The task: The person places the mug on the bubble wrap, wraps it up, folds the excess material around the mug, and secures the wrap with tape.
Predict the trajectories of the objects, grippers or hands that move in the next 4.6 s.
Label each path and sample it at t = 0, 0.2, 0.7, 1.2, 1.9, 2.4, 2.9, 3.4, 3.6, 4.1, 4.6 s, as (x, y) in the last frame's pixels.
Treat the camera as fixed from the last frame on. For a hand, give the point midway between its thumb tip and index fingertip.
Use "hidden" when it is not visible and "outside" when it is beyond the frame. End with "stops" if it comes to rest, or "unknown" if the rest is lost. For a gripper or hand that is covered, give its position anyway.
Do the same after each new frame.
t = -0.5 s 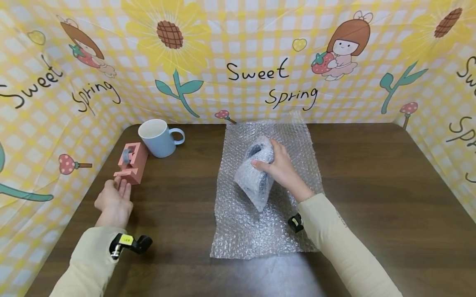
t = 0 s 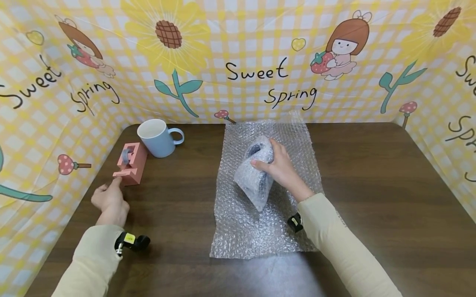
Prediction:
strip of clear tape: hidden hidden (117, 183) (141, 186) (245, 150) (253, 143) (259, 141) stops
left hand: (112, 178) (110, 180) (110, 186) (142, 186) (236, 163) (244, 161) (245, 160) (247, 161) (247, 162) (252, 156) (247, 161)

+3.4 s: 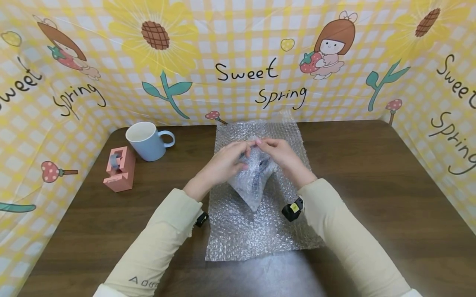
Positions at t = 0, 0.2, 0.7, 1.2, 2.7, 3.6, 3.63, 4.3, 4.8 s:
left hand: (239, 162) (239, 163) (244, 157) (240, 162) (241, 161) (245, 151) (244, 151) (240, 159) (249, 155)
right hand: (248, 142) (249, 143) (249, 142) (254, 142) (255, 147) stops

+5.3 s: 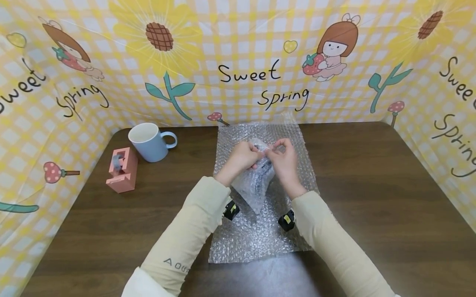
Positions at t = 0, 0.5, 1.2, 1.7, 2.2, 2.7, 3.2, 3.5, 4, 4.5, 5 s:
left hand: (254, 157) (254, 156) (250, 156) (249, 156) (247, 155) (241, 148) stops

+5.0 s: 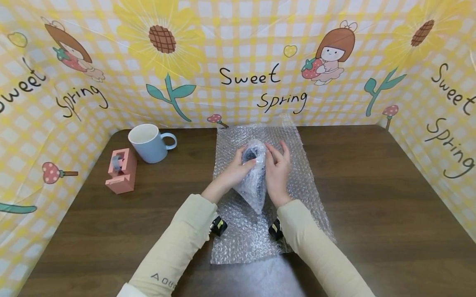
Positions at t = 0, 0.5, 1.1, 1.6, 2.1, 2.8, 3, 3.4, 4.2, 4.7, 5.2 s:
bubble-wrapped dark mug: (252, 176) (253, 176) (252, 175) (251, 173) (253, 173) (251, 168) (258, 158) (312, 141) (344, 154) stops
left hand: (242, 152) (242, 152) (241, 153) (237, 157) (235, 148) (236, 143) (241, 135) (288, 122) (325, 145) (325, 148) (318, 147)
right hand: (258, 148) (260, 148) (261, 148) (262, 150) (266, 159) (257, 151) (265, 141) (313, 126) (348, 138) (348, 141) (345, 142)

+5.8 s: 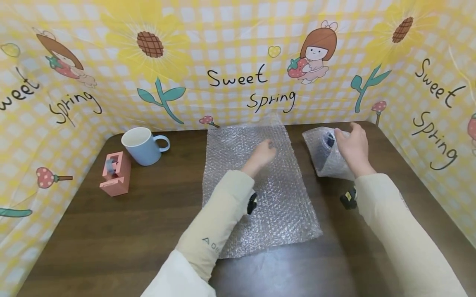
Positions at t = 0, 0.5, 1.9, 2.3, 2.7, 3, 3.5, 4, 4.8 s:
bubble wrap sheet: (254, 181) (254, 181) (255, 187) (255, 186) (251, 186) stops
left hand: (264, 144) (213, 145) (204, 170) (200, 186) (202, 199) (200, 205) (195, 198) (170, 154) (176, 160)
right hand: (335, 126) (309, 145) (297, 221) (306, 201) (309, 184) (302, 180) (304, 172) (319, 201) (297, 219)

